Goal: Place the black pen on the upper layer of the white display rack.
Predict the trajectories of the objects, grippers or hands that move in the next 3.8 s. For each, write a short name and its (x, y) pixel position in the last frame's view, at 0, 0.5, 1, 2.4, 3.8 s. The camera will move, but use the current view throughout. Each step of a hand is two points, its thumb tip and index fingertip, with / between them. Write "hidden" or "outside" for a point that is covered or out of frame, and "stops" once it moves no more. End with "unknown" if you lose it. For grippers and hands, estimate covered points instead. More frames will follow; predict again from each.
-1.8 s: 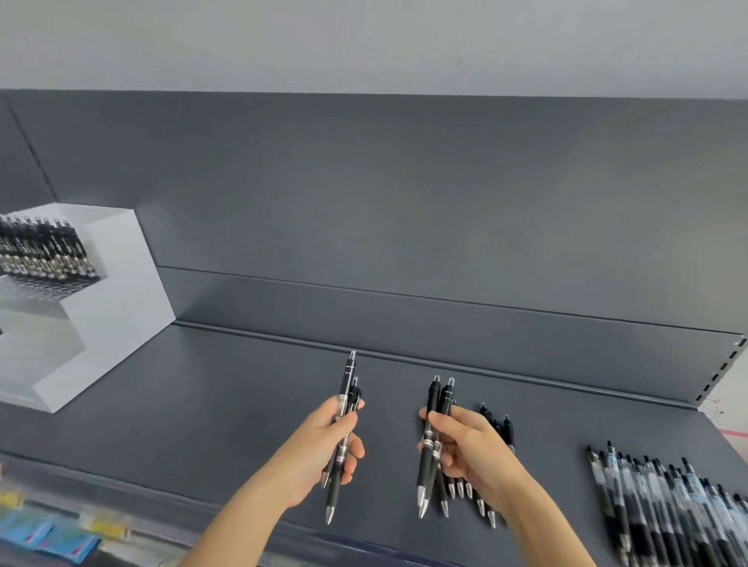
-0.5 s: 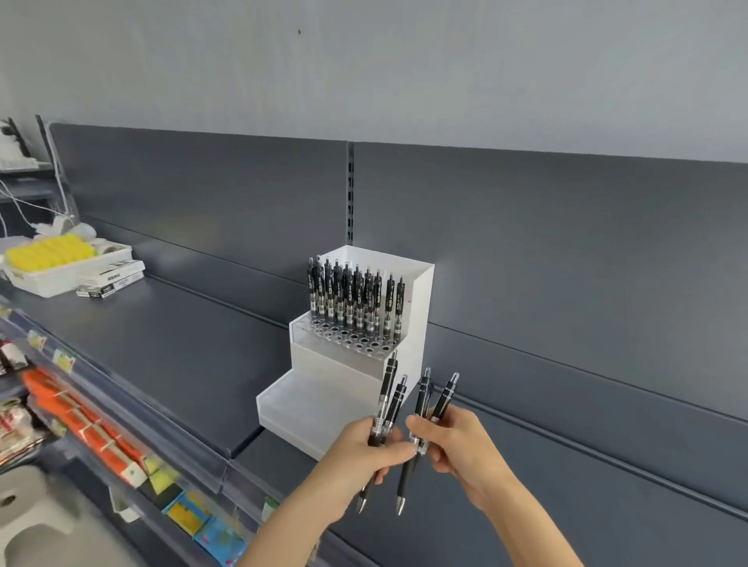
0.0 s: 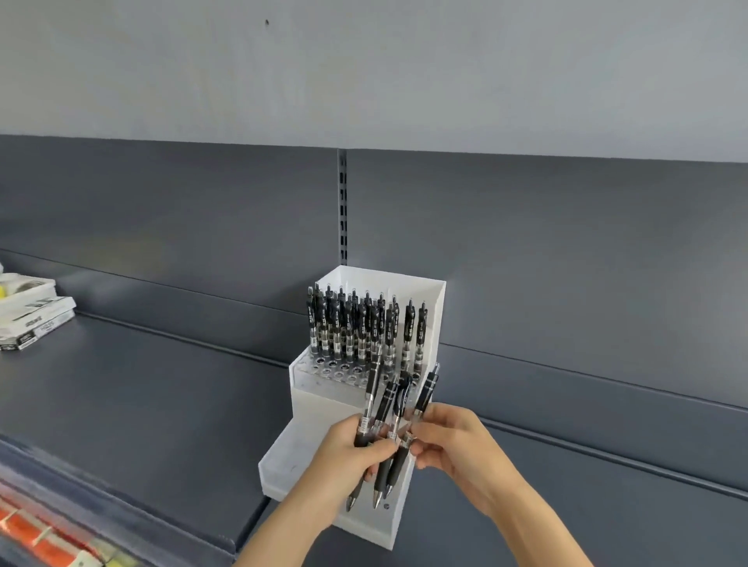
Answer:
black click pen: (413, 428) (380, 398) (414, 340) (411, 346) (406, 346)
black click pen: (393, 437) (324, 400) (314, 389) (331, 383) (425, 337)
black click pen: (374, 438) (315, 398) (307, 385) (325, 377) (334, 368)
black click pen: (367, 416) (311, 383) (308, 364) (325, 359) (327, 360)
left hand: (391, 445)/(393, 436) (325, 404)/(327, 402) (319, 388)/(325, 389) (335, 384)/(339, 386) (339, 371)/(345, 387)
right hand: (408, 432)/(405, 433) (377, 381)/(386, 393) (412, 332)/(419, 342) (402, 354)/(416, 356) (431, 336)/(432, 348)

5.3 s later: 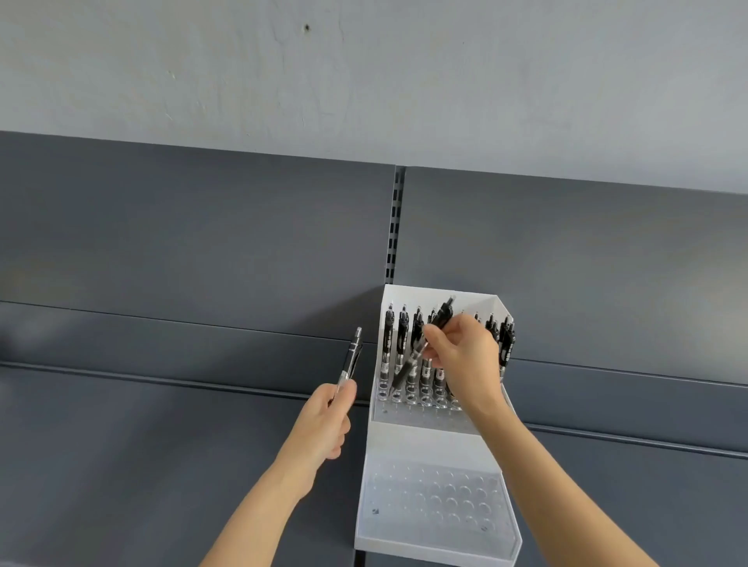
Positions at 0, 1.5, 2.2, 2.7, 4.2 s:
black click pen: (422, 346) (386, 349) (386, 349) (386, 349) hidden
black click pen: (346, 376) (343, 390) (424, 337) (400, 356) hidden
left hand: (350, 384)/(356, 403) (338, 393)/(360, 391) (381, 395)/(387, 384) (380, 393)/(385, 385) outside
right hand: (427, 323)/(435, 336) (389, 357)/(388, 372) (425, 322)/(431, 337) (400, 361)/(406, 366) outside

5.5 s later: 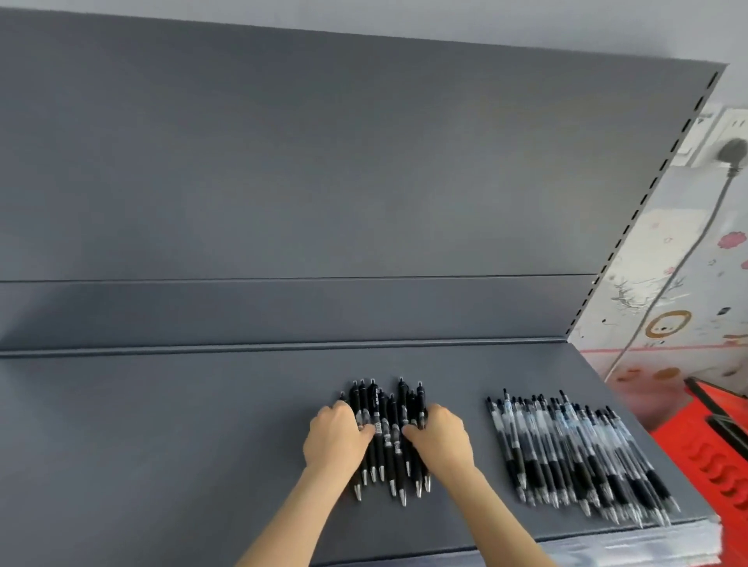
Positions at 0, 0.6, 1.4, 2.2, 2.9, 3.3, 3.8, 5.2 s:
black click pen: hidden (429, 439) (355, 432) outside outside outside outside outside
black click pen: hidden (419, 446) (344, 432) outside outside outside outside outside
black click pen: hidden (366, 428) (263, 440) outside outside outside outside outside
black click pen: hidden (360, 447) (252, 474) outside outside outside outside outside
left hand: (370, 418)/(346, 420) (371, 426)/(352, 425) (262, 429)/(276, 433) outside outside outside outside outside
right hand: (411, 422)/(426, 429) (414, 430)/(436, 430) (339, 424)/(325, 417) outside outside outside outside outside

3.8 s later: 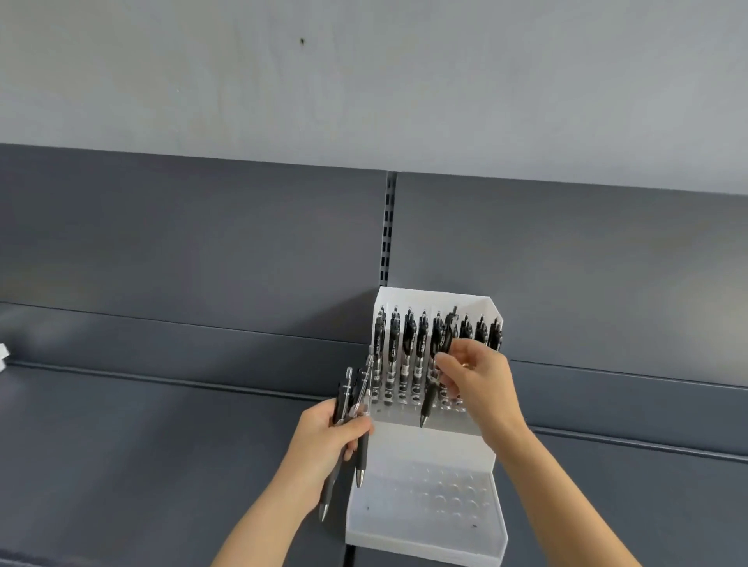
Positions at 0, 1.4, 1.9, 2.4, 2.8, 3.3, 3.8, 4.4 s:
black click pen: (438, 367) (404, 355) stops
black click pen: (365, 421) (378, 420) (392, 419) (434, 370) (427, 344) (420, 356) stops
black click pen: (355, 412) (361, 413) (367, 413) (364, 411) (359, 415) (363, 411) (399, 422) (459, 370)
black click pen: (335, 444) (345, 444) (353, 442) (351, 442) (343, 441) (347, 443) (376, 446) (370, 433)
left hand: (365, 421)/(367, 426) (383, 427)/(379, 416) (389, 419)/(393, 414) (377, 407)/(387, 411) (372, 408)/(379, 414) (372, 408)/(382, 408) (408, 418)/(417, 415) (397, 400)/(401, 414)
right hand: (438, 354)/(437, 361) (399, 381)/(393, 390) (402, 394)/(403, 410) (442, 352)/(440, 368) (433, 328)/(436, 337) (425, 353)/(429, 363) (411, 384)/(417, 403) (472, 341)/(471, 357)

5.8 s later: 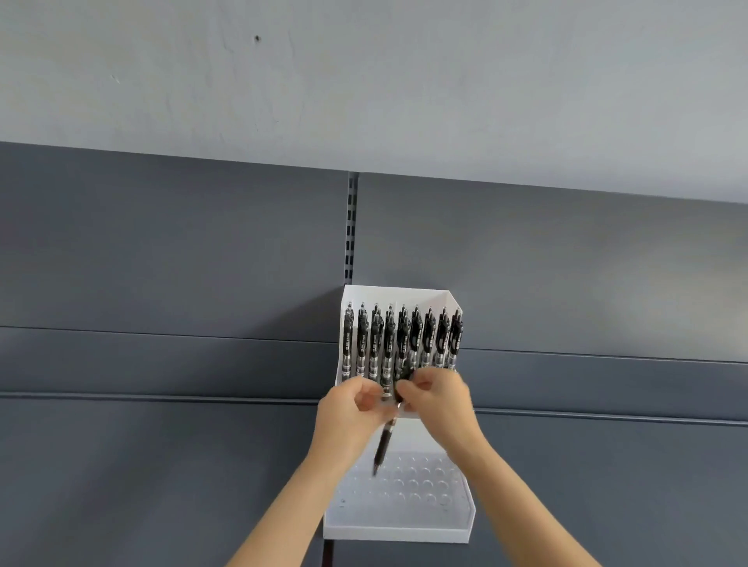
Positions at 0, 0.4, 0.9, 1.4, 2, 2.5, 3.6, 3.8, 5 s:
black click pen: (392, 421) (444, 344) (416, 356) (413, 353) hidden hidden hidden hidden hidden
left hand: (391, 398)/(384, 388) (369, 387)/(380, 380) (364, 388)/(379, 380) (367, 395)/(376, 374) (550, 492)/(529, 449) outside/(710, 514) outside outside outside
right hand: (400, 382)/(403, 400) (455, 324)/(452, 336) (425, 343)/(428, 353) (439, 373)/(438, 379) (635, 518)/(624, 483) outside outside outside outside

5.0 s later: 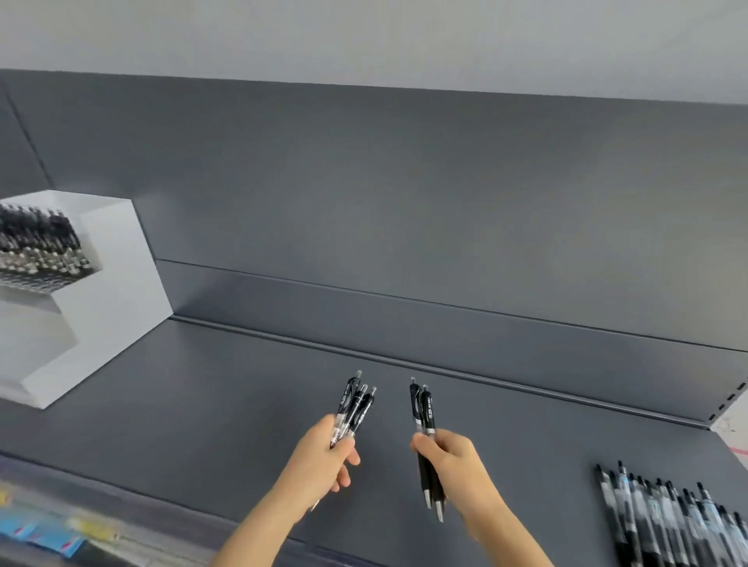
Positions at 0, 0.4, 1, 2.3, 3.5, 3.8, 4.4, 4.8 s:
black click pen: (432, 454) (193, 463) (10, 396) outside (16, 253) stops
black click pen: (421, 442) (186, 453) (8, 389) outside outside outside (0, 256) (37, 257)
bunch of black pens: (342, 435) (94, 462) outside outside outside outside outside outside
left hand: (345, 437)/(358, 435) (108, 472)/(114, 472) outside outside outside outside outside outside
right hand: (414, 437)/(424, 456) (176, 453)/(180, 472) outside/(3, 407) (1, 278)/outside (44, 264)/(12, 269) (24, 266)/(30, 275) outside (41, 254)/(33, 266)

